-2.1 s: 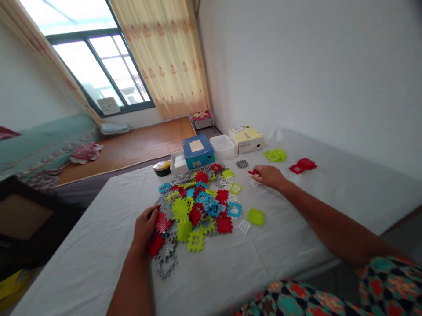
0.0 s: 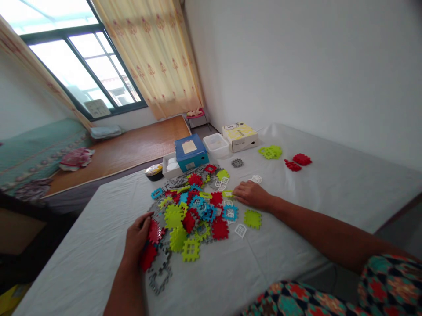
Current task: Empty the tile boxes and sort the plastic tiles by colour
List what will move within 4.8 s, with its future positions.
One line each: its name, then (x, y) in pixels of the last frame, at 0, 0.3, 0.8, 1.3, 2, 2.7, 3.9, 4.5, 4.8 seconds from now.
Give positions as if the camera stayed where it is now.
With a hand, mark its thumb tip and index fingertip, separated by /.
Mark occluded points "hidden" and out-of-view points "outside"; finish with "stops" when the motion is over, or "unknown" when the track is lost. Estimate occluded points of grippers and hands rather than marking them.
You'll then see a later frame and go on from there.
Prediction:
small lime green tile: (228, 195) (233, 197) (233, 193) (266, 152) hidden hidden hidden hidden hidden
lime green tile: (223, 175) (223, 175) (223, 175) (223, 175) (221, 178) (222, 176) (269, 150) hidden hidden
right hand: (235, 199)/(234, 197) (239, 188)/(235, 187) (239, 201)/(232, 189) (266, 154)/(270, 149) (229, 182)/(220, 175) (227, 180)/(223, 178) (271, 152)/(271, 146) (231, 174)/(226, 169) (226, 180)/(222, 175)

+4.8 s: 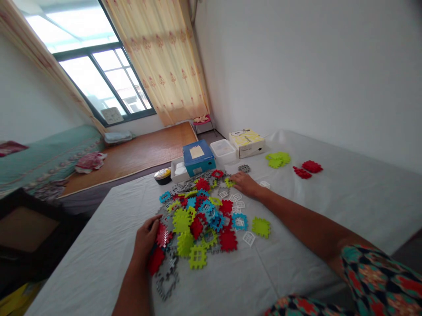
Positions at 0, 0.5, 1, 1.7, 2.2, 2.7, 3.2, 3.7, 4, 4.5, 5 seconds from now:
lime green tile with cut-out: (229, 182) (232, 184) (282, 156) hidden hidden hidden hidden hidden hidden hidden hidden
solid lime green square tile: (261, 227) (261, 227) (261, 227) (261, 227) (261, 227) (263, 227) (269, 159) (276, 156) hidden hidden hidden
small white window tile: hidden hidden hidden (237, 196) (237, 196) (237, 196) (237, 196) (237, 196) (237, 196) (237, 195) (259, 177)
right hand: (233, 186)/(229, 181) (235, 188)/(231, 179) (280, 158)/(283, 154) (252, 181)/(251, 182) (244, 197)/(244, 195) (260, 223)/(257, 217) (269, 157)/(271, 158) (277, 156)/(275, 152) (242, 185)/(238, 183) (240, 198)/(236, 194) (254, 178)/(256, 180)

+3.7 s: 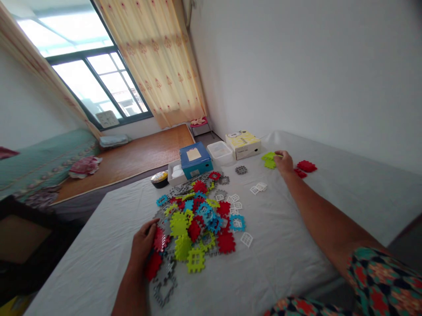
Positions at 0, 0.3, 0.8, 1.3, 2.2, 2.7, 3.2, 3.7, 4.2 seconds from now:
small white window tile: (235, 197) (235, 197) (235, 197) (255, 178) hidden hidden hidden hidden hidden
small white window tile: (238, 205) (238, 205) (238, 205) (238, 205) (237, 203) (251, 184) hidden hidden hidden
small white window tile: hidden (231, 200) (231, 200) (231, 200) (231, 200) (231, 200) (231, 200) (243, 189) hidden
right hand: (273, 157)/(271, 153) (239, 186)/(236, 184) (238, 199)/(234, 196) (251, 180)/(253, 182) (239, 207)/(238, 202) (246, 189)/(246, 188) (232, 206)/(229, 204) (239, 188)/(239, 188) (238, 212)/(230, 205)

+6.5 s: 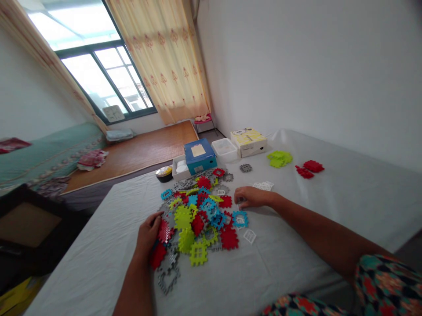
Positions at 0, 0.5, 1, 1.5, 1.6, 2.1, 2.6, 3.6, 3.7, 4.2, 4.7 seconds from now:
blue square frame tile: (240, 219) (240, 219) (240, 219) (235, 202) (236, 199) (237, 194) (248, 172) (291, 188) (296, 190) stops
small white window tile: (240, 204) (253, 187) hidden hidden hidden hidden hidden hidden hidden hidden hidden
small white window tile: hidden hidden hidden (240, 222) (240, 222) (240, 222) (240, 222) (240, 222) (240, 222) (241, 218) (263, 176)
right hand: (241, 210)/(237, 206) (250, 192)/(250, 190) (248, 227)/(236, 212) (241, 208)/(232, 200) (241, 204)/(231, 196) (243, 201)/(236, 191) (251, 179)/(248, 173) (270, 203)/(269, 195) (256, 215)/(253, 207) (241, 224)/(238, 218) (260, 177)/(257, 176)

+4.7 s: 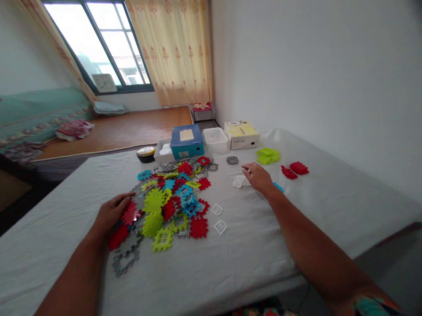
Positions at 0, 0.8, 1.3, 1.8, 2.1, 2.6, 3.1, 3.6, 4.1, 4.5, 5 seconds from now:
small white window tile: (216, 210) (219, 211) (238, 184) hidden hidden hidden hidden hidden hidden hidden hidden
white arched window tile: (220, 227) (220, 227) (220, 227) (226, 220) (228, 186) (235, 195) stops
small solid red tile: (204, 183) (204, 183) (204, 183) (204, 183) (204, 183) (210, 184) (292, 168) (288, 172) hidden hidden hidden
red square frame tile: (204, 162) (204, 162) (204, 162) (204, 162) (204, 162) (204, 162) (204, 162) (204, 162) (204, 162) (204, 163) (244, 169)
right hand: (243, 172)/(241, 170) (217, 220)/(213, 212) (236, 186)/(235, 186) (223, 227)/(225, 221) (221, 186)/(221, 184) (209, 191)/(210, 181) (289, 170)/(291, 166) (284, 175)/(282, 172) (211, 182)/(208, 175) (203, 167)/(201, 163) (244, 174)/(244, 167)

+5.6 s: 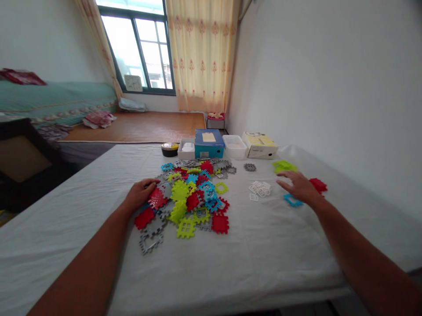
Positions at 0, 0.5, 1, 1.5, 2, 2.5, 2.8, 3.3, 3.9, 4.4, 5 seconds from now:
red square frame tile: (291, 186) (316, 197) stops
small grey tile: (231, 169) (231, 171) (247, 167) (252, 163) stops
small grey frame tile: hidden hidden (221, 176) (221, 176) (221, 176) (224, 173) (247, 158) (249, 167) hidden hidden hidden
solid red square tile: (158, 198) (158, 198) (158, 198) (158, 198) (158, 198) (158, 198) (158, 198) (158, 198) (156, 200) (155, 190) (158, 192)
left hand: (157, 184)/(159, 183) (156, 184)/(159, 184) (156, 184)/(158, 183) (156, 184)/(159, 183) (156, 184)/(159, 184) (156, 184)/(159, 184) (156, 184)/(159, 184) (157, 184)/(159, 184) (158, 187)/(162, 181) (155, 182)/(157, 179) (169, 195)/(170, 185)
right hand: (286, 183)/(285, 179) (232, 173)/(232, 169) (244, 170)/(249, 170) (254, 166)/(253, 165) (254, 169)/(252, 164) (228, 174)/(220, 173) (248, 160)/(246, 157) (254, 169)/(247, 168) (230, 177)/(225, 177) stops

